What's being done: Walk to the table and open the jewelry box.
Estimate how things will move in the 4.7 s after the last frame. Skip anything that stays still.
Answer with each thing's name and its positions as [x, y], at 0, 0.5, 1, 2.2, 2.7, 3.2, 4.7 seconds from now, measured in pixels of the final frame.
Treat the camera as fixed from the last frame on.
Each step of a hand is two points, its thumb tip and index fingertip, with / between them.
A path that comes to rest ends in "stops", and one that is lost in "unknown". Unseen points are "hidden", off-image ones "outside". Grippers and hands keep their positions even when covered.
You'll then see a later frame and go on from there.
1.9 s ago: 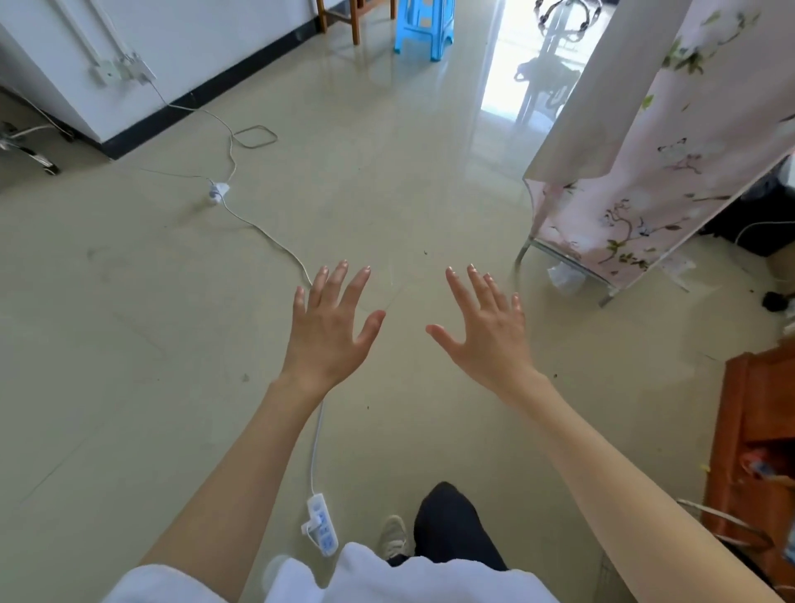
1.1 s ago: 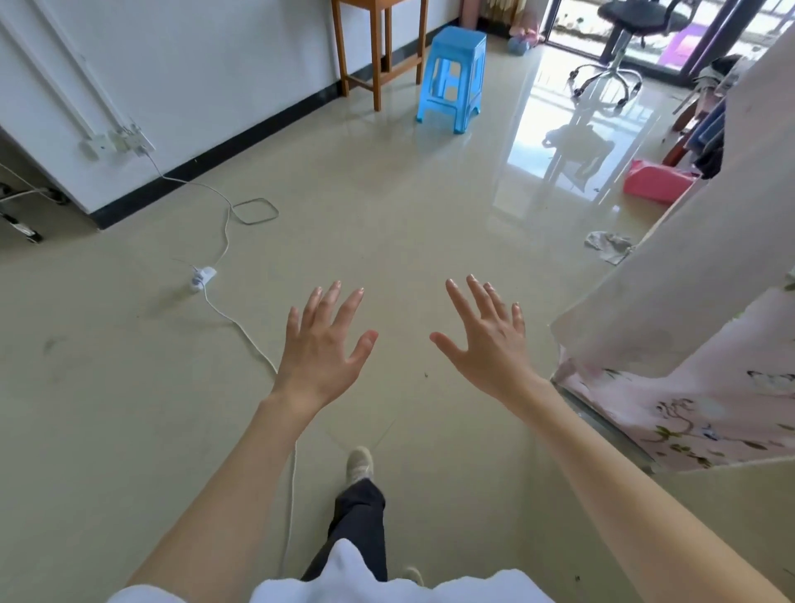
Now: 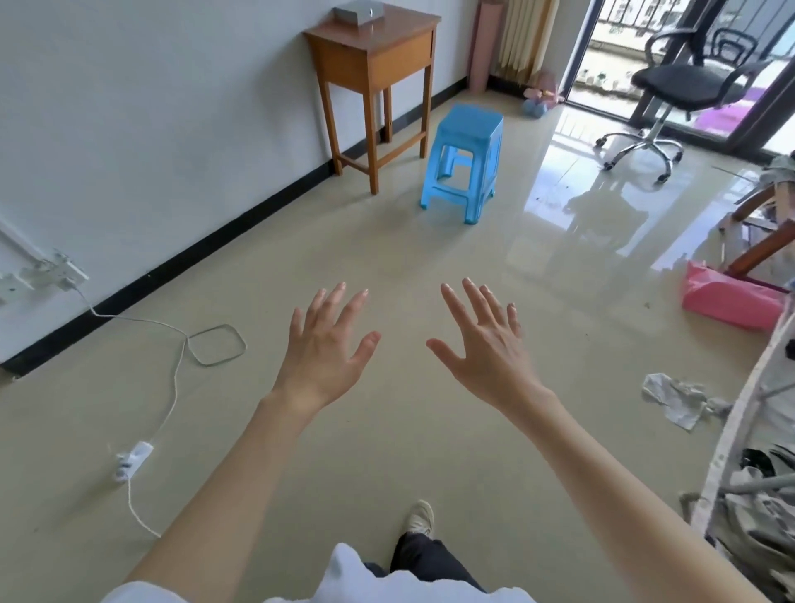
left hand: [375, 329]/[361, 286] [408, 189]/[397, 170] [401, 96]/[395, 82] [388, 12]/[383, 5] outside outside [370, 18]/[357, 10]
right hand: [430, 336]/[446, 280] [441, 197]/[450, 164] [428, 102]/[437, 81] [404, 18]/[408, 5] [397, 1]/outside outside [384, 9]/outside

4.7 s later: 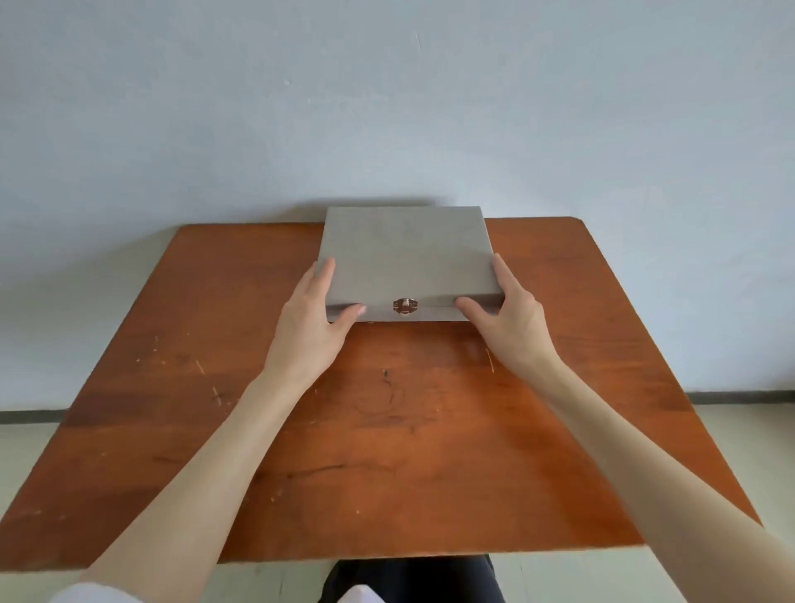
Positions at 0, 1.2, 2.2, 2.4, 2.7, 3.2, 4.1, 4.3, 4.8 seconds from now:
gray jewelry box: [407, 262] [415, 364] [415, 373] [418, 373] [413, 376] [413, 344] [420, 234] stops
left hand: [362, 304]/[330, 251] [412, 446]/[372, 386] [422, 447]/[391, 419] [394, 447]/[354, 373] [349, 433]/[310, 381] [296, 280]/[305, 269] [342, 169]/[326, 116] [346, 170]/[322, 117] [342, 166]/[325, 127]
right hand: [460, 295]/[483, 242] [492, 429]/[537, 369] [491, 430]/[537, 369] [490, 429]/[538, 375] [496, 428]/[528, 378] [506, 282]/[513, 237] [472, 138]/[502, 108] [467, 145]/[510, 105] [471, 149]/[503, 115]

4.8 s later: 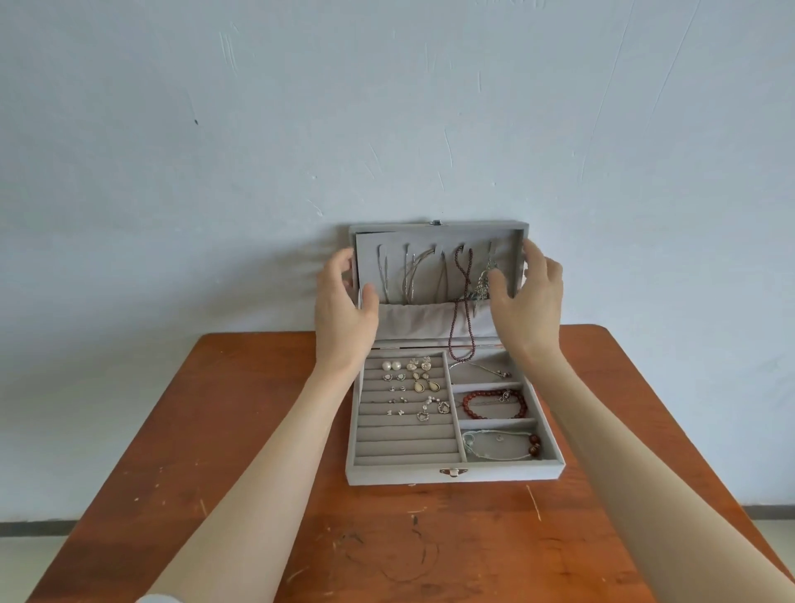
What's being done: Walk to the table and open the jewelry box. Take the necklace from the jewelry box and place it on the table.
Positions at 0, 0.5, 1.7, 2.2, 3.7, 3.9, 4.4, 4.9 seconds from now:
thin silver chain necklace with small pendant: [383, 275] [383, 275] [406, 203] [690, 391] [237, 350] [250, 340] [254, 349] [250, 344]
left hand: [368, 286]/[353, 251] [374, 269]/[368, 272] [379, 210]/[387, 215] [612, 308]/[607, 317] [196, 344]/[198, 351] [211, 334]/[211, 340] [218, 342]/[216, 346] [215, 341]/[221, 343]
right hand: [495, 271]/[523, 239] [403, 252]/[399, 257] [426, 212]/[426, 219] [676, 401]/[663, 395] [304, 347]/[290, 346] [315, 336]/[304, 337] [320, 340]/[320, 327] [280, 366]/[309, 333]

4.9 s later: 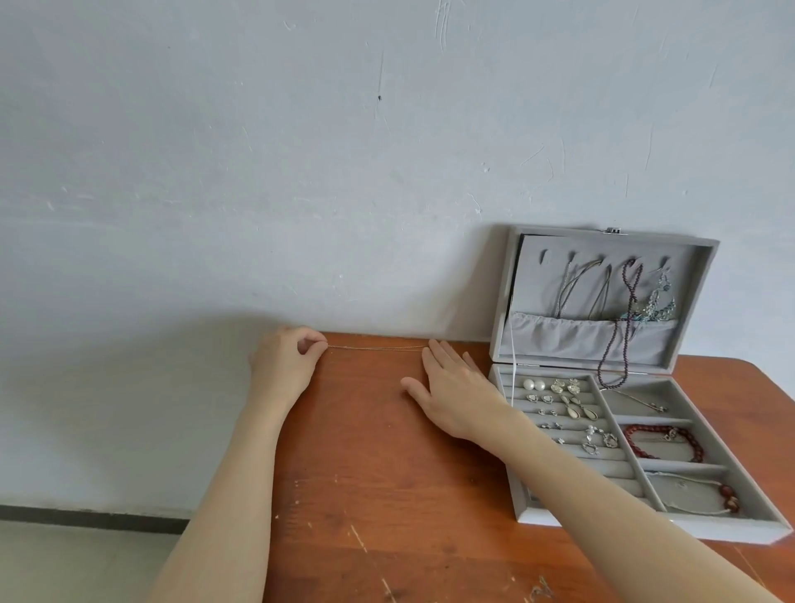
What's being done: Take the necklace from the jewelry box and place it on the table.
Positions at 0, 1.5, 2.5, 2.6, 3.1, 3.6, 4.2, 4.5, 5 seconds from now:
silver chain necklace with round pendant: [563, 287] [557, 293] [568, 260] [579, 241] [520, 243] [377, 343] [376, 364] stops
left hand: [322, 341]/[329, 343] [552, 291]/[542, 283] [546, 243]/[546, 251] [566, 221]/[562, 229] [503, 223]/[511, 231] [341, 324]/[337, 327] [319, 349]/[316, 349] [312, 350]/[311, 343] [309, 346]/[311, 341]
right hand: [404, 376]/[425, 341] [582, 257]/[580, 265] [595, 244]/[588, 253] [599, 232]/[593, 242] [547, 260]/[551, 267] [434, 350]/[427, 348] [447, 360]/[433, 360] [438, 357]/[431, 346] [405, 384]/[440, 351]

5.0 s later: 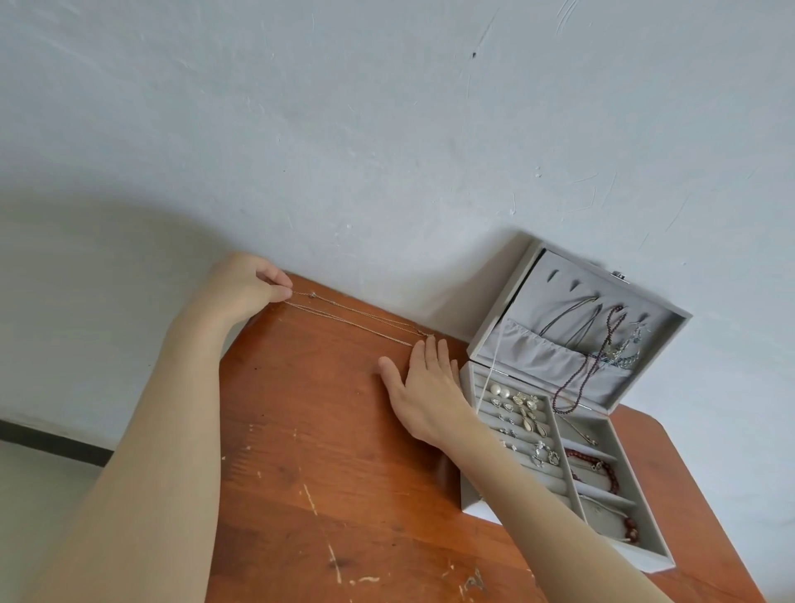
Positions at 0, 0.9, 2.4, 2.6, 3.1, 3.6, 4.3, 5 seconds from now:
silver chain necklace with round pendant: [352, 324] [371, 332] stops
brown cord necklace with disc pendant: [575, 315] [575, 315] [646, 255] [545, 281] [346, 326] [336, 347] [341, 342] [345, 344]
left hand: [290, 289]/[294, 284] [439, 282]/[444, 282] [663, 204]/[664, 215] [539, 236]/[539, 247] [287, 292]/[280, 297] [273, 313]/[275, 317] [277, 315]/[284, 310] [443, 352]/[448, 333]
right hand: [384, 357]/[421, 336] [512, 334]/[501, 314] [643, 299]/[640, 309] [582, 335]/[590, 347] [430, 362]/[417, 354] [427, 370]/[419, 353] [374, 386]/[403, 351] [523, 377]/[515, 363]

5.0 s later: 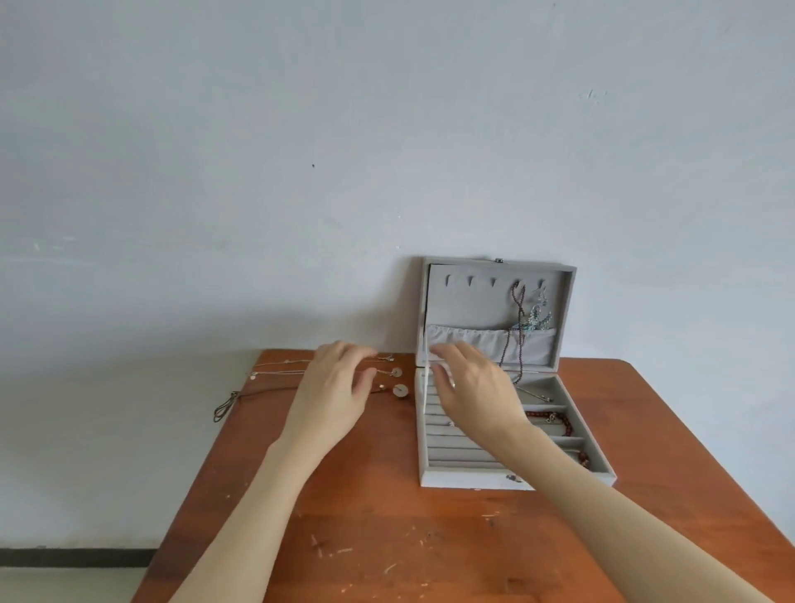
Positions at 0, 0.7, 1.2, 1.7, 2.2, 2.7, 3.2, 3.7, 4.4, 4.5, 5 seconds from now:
dark red beaded necklace: [515, 333] [518, 335] [542, 294] [502, 353] [336, 401] [309, 417] [320, 416] [317, 417] [313, 412] [314, 412] [289, 405]
left hand: [371, 369]/[373, 353] [522, 291]/[524, 316] [560, 230]/[567, 238] [492, 258]/[502, 272] [294, 297]/[300, 303] [224, 377]/[223, 383] [247, 379]/[257, 391] [275, 420]/[288, 404] [278, 423]/[281, 387] [280, 424]/[282, 387] [424, 370]/[427, 343]
right hand: [436, 366]/[432, 357] [542, 303]/[531, 299] [547, 291]/[533, 287] [493, 314]/[486, 330] [364, 392]/[370, 410] [391, 377]/[376, 386] [392, 370]/[375, 389] [335, 436]/[365, 397] [341, 425]/[378, 391] [343, 425]/[372, 388] [479, 353]/[474, 336]

